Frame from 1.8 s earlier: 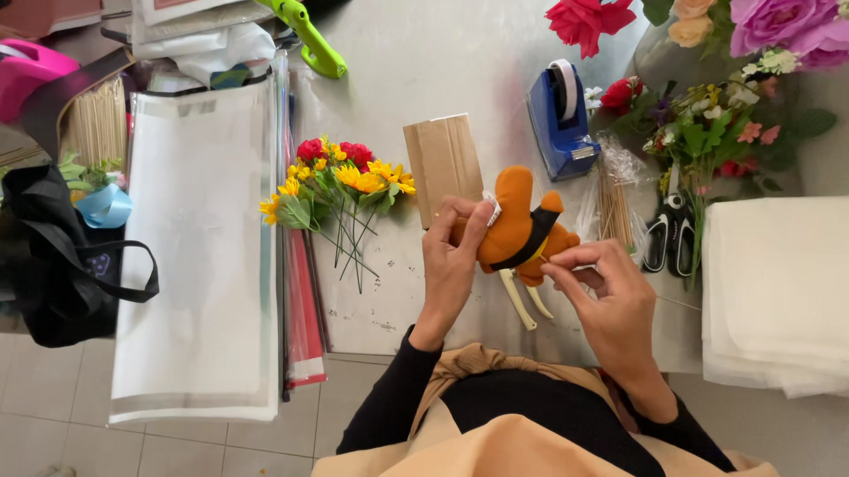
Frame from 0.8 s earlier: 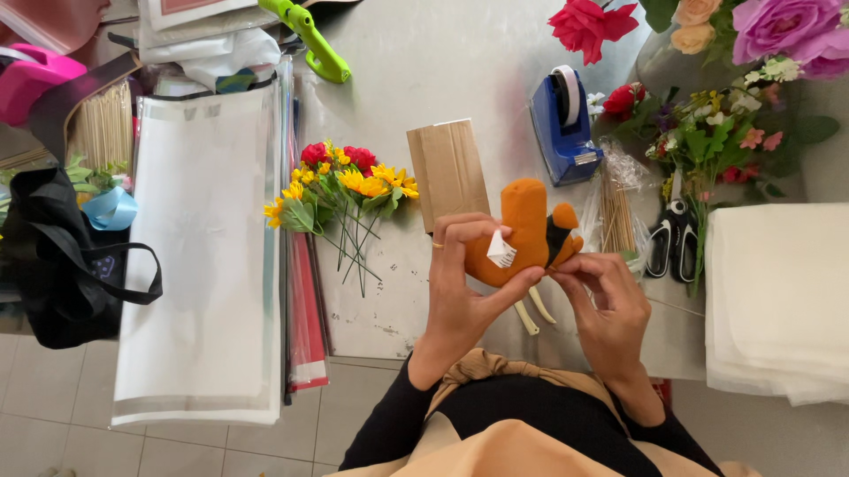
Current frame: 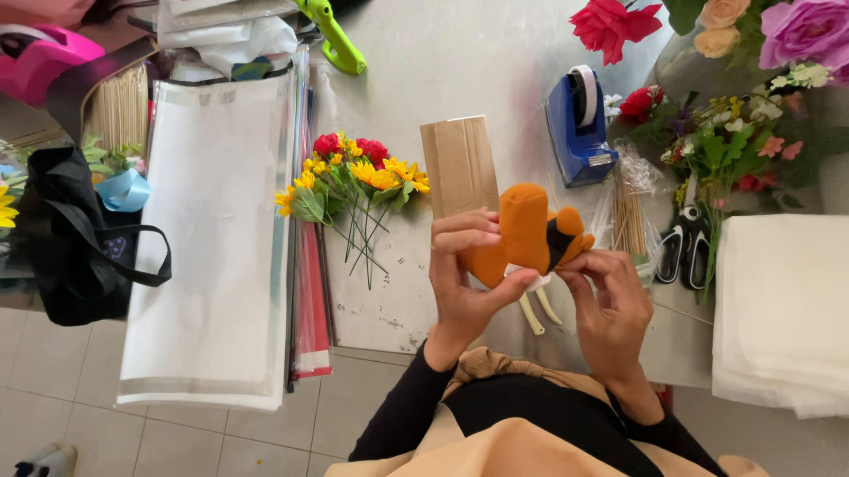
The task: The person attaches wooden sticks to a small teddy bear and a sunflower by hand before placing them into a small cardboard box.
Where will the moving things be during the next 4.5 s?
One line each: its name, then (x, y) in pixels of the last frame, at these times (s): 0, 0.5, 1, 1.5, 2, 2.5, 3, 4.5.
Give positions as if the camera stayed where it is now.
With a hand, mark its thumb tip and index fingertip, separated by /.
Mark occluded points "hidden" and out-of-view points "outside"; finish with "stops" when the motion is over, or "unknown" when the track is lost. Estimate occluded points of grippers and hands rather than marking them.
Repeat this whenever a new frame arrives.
orange teddy bear with black shirt: (529, 240) (544, 236) (550, 237) (531, 223) (520, 223) (549, 246) (522, 225) (519, 228)
thin wooden stick: (556, 270) (561, 267) (566, 263) (572, 259) (558, 255) (549, 266) (550, 245) (484, 228)
left hand: (544, 280)/(493, 248) (546, 279)/(515, 247) (536, 262)/(526, 257) (492, 215)/(491, 232) (537, 261)/(519, 212) (570, 289)/(545, 291) (528, 250)/(490, 275) (531, 261)/(506, 251)
right hand: (564, 273)/(570, 269) (576, 267)/(581, 268) (577, 273)/(581, 273) (562, 259)/(577, 250) (587, 269)/(589, 266) (584, 283)/(589, 284) (602, 268)/(605, 257) (605, 254)/(605, 255)

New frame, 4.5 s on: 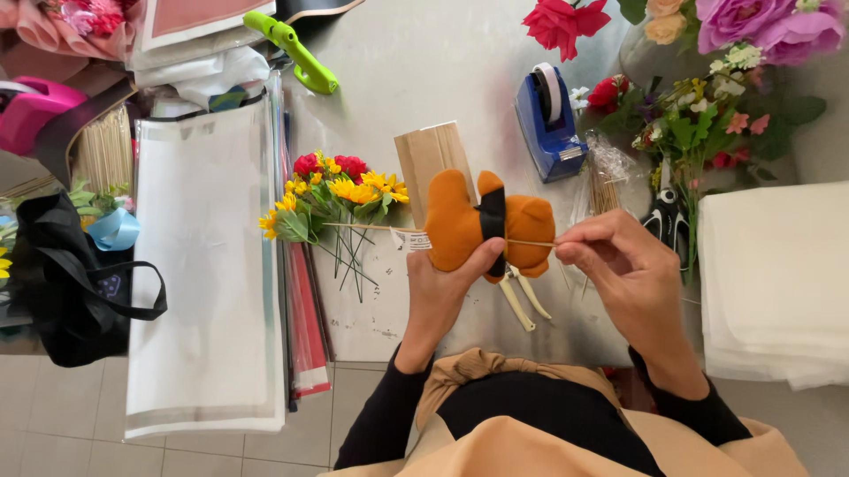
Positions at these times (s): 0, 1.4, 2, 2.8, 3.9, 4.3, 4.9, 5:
orange teddy bear with black shirt: (487, 228) (477, 231) (509, 236) (514, 246) (459, 272) (423, 212) (436, 204) (437, 206)
thin wooden stick: (444, 233) (440, 229) (456, 232) (454, 236) (422, 276) (386, 221) (399, 191) (396, 189)
left hand: (500, 259)/(479, 252) (423, 224)/(470, 233) (486, 252)/(485, 248) (517, 270)/(505, 248) (451, 292)/(442, 291) (408, 229)/(411, 228) (429, 217)/(403, 194) (451, 242)/(399, 191)
right hand: (560, 247)/(562, 248) (522, 250)/(534, 212) (559, 262)/(557, 215) (543, 270)/(554, 236) (547, 234)/(553, 229) (522, 192)/(535, 193) (460, 224)/(476, 218) (459, 229)/(477, 228)

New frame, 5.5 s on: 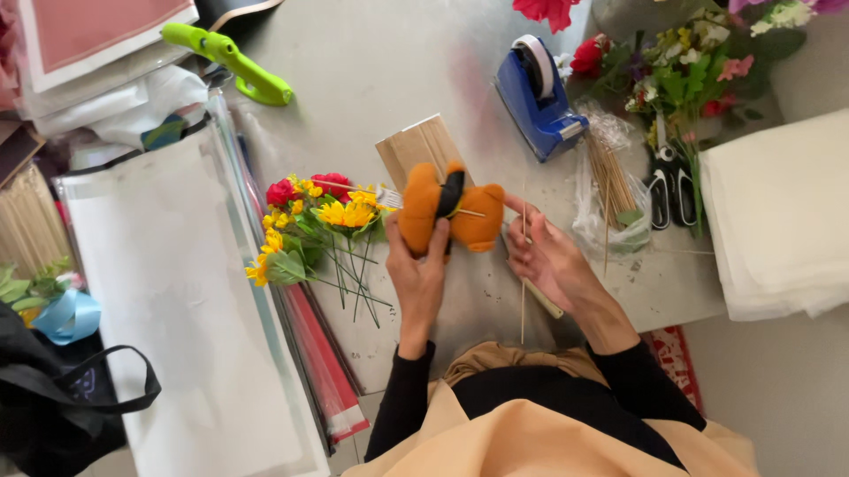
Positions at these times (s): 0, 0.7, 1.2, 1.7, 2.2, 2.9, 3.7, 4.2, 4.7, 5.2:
orange teddy bear with black shirt: (448, 209) (438, 202) (440, 202) (462, 204) (467, 215) (451, 223) (454, 228) (434, 234) (452, 249) (446, 230)
thin wooden stick: (398, 197) (387, 193) (387, 198) (417, 195) (423, 159) (413, 173) (404, 187) (394, 161) (395, 201) (398, 173)
thin wooden stick: (524, 272) (541, 260) (540, 258) (563, 260) (552, 252) (546, 279) (543, 282) (545, 288) (545, 289) (556, 289)
left hand: (443, 231)/(420, 221) (434, 225)/(409, 218) (443, 229)/(408, 221) (467, 231)/(430, 219) (445, 271)/(451, 198) (494, 246)/(502, 228) (492, 268)/(501, 273) (478, 276)/(489, 209) (503, 289)/(503, 297) (498, 267)/(503, 271)
right hand: (537, 219)/(502, 208) (490, 244)/(476, 239) (483, 245)/(476, 244) (498, 244)/(498, 246) (518, 245)/(517, 239) (512, 267)/(512, 262) (508, 268)/(504, 261) (505, 282)/(502, 279) (521, 285)/(515, 277) (524, 280)/(520, 272)

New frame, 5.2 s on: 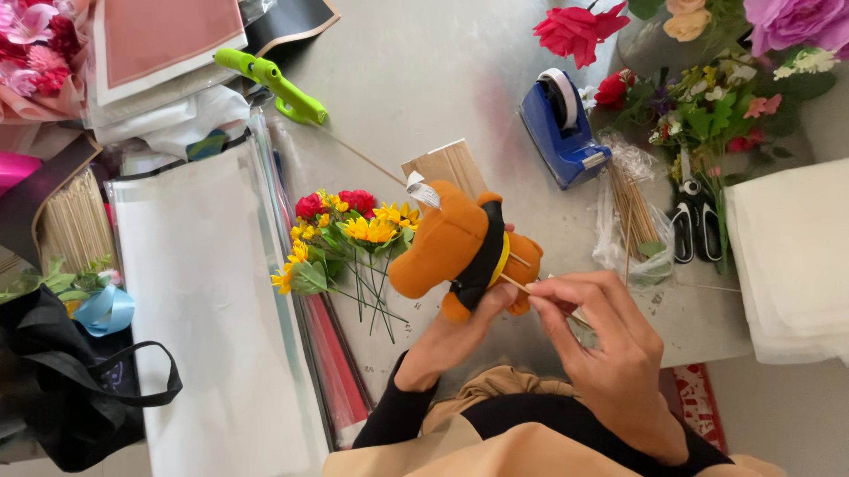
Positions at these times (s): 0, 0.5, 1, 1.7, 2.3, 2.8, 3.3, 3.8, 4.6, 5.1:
orange teddy bear with black shirt: (466, 252) (466, 261) (462, 239) (486, 254) (485, 220) (448, 224) (463, 231) (477, 224) (508, 232) (498, 227)
thin wooden stick: (423, 196) (419, 218) (431, 186) (447, 201) (429, 189) (388, 207) (411, 211) (413, 201) (450, 200) (443, 199)
thin wooden stick: (570, 315) (552, 314) (552, 302) (556, 311) (599, 270) (579, 256) (583, 265) (598, 254) (582, 256) (574, 256)
left hand: (514, 291)/(520, 295) (516, 302)/(527, 289) (506, 280)/(514, 245) (529, 299)/(539, 293) (467, 244)/(433, 189) (421, 244)/(394, 200) (433, 249)/(410, 201) (451, 245)/(422, 188) (499, 263)/(473, 205) (499, 266)/(471, 198)
right hand: (539, 305)/(536, 297) (524, 304)/(517, 299) (522, 287)/(515, 280) (526, 290)/(520, 285) (563, 280)/(566, 258) (733, 264)/(709, 272) (716, 269)/(718, 281) (579, 268)/(577, 253) (588, 259)/(588, 254) (582, 260)/(581, 255)

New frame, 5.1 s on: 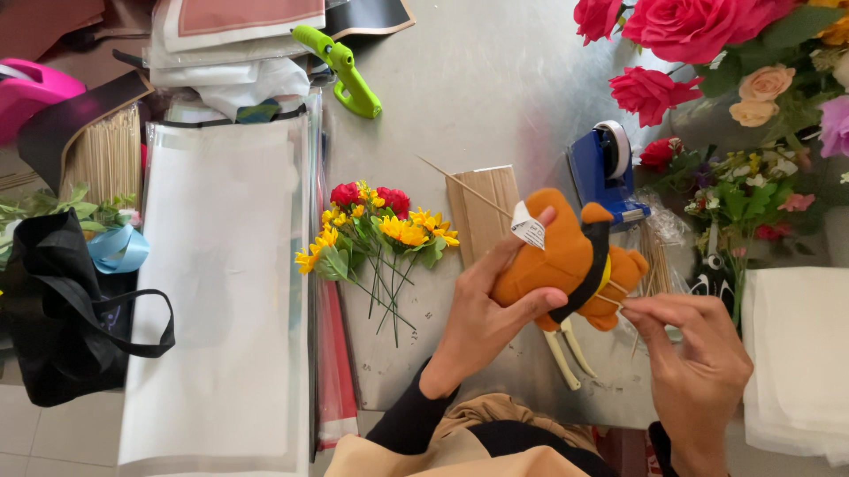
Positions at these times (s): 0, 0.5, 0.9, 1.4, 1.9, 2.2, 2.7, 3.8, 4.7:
orange teddy bear with black shirt: (573, 262) (576, 260) (576, 267) (565, 264) (572, 268) (577, 263) (592, 291) (575, 293) (521, 261)
thin wooden stick: (523, 224) (529, 214) (536, 221) (523, 207) (533, 213) (536, 209) (541, 234) (522, 258) (509, 195)
thin wooden stick: (626, 306) (627, 305) (631, 310) (629, 303) (629, 306) (623, 321) (626, 352) (604, 344) (553, 319)
left hand: (567, 300)/(549, 229) (560, 291)/(534, 265) (567, 303)/(544, 271) (545, 278)/(522, 263) (557, 292)/(536, 271) (532, 272)/(526, 265) (530, 296)/(528, 300) (519, 297)/(516, 305) (537, 292)/(540, 254)
right hand: (633, 311)/(634, 306) (636, 307)/(640, 307) (639, 310)/(645, 311) (639, 305)/(643, 305) (640, 307)/(644, 310) (624, 324)/(641, 332) (627, 360)/(685, 405) (599, 362)/(637, 360) (580, 362)/(571, 362)

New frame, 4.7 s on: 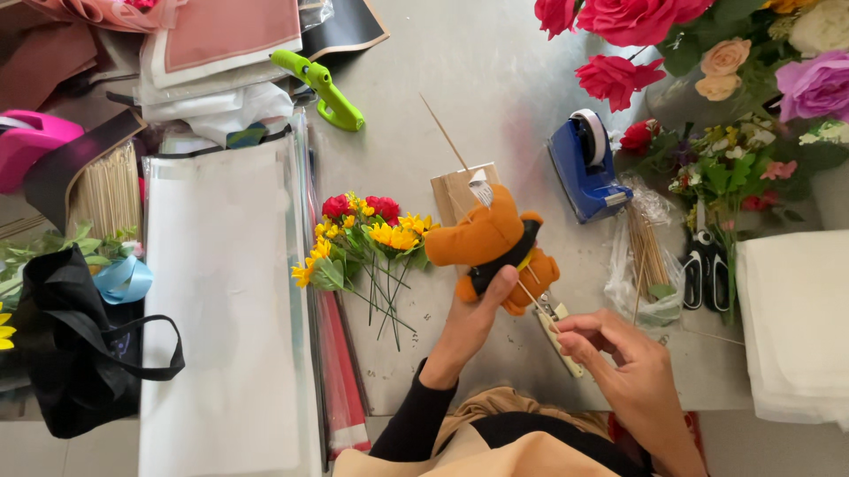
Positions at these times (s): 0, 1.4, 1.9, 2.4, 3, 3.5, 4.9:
orange teddy bear with black shirt: (497, 249) (512, 266) (542, 282) (550, 286) (538, 270) (544, 270) (545, 291)
thin wooden stick: (479, 187) (486, 206) (530, 216) (544, 213) (535, 198) (538, 204) (554, 234)
thin wooden stick: (537, 303) (496, 271) (518, 260) (518, 242) (509, 221) (521, 225) (524, 236)
left hand: (513, 277)/(517, 241) (483, 287)/(536, 256) (526, 303)/(575, 279) (550, 313)/(582, 288) (528, 285)/(549, 266) (543, 289)/(579, 273) (572, 280)/(566, 273)
right hand: (566, 343)/(558, 343) (559, 381)/(572, 337) (569, 382)/(587, 328) (578, 367)/(604, 337) (585, 349)/(591, 316) (582, 341)/(596, 317) (568, 339)/(586, 329)

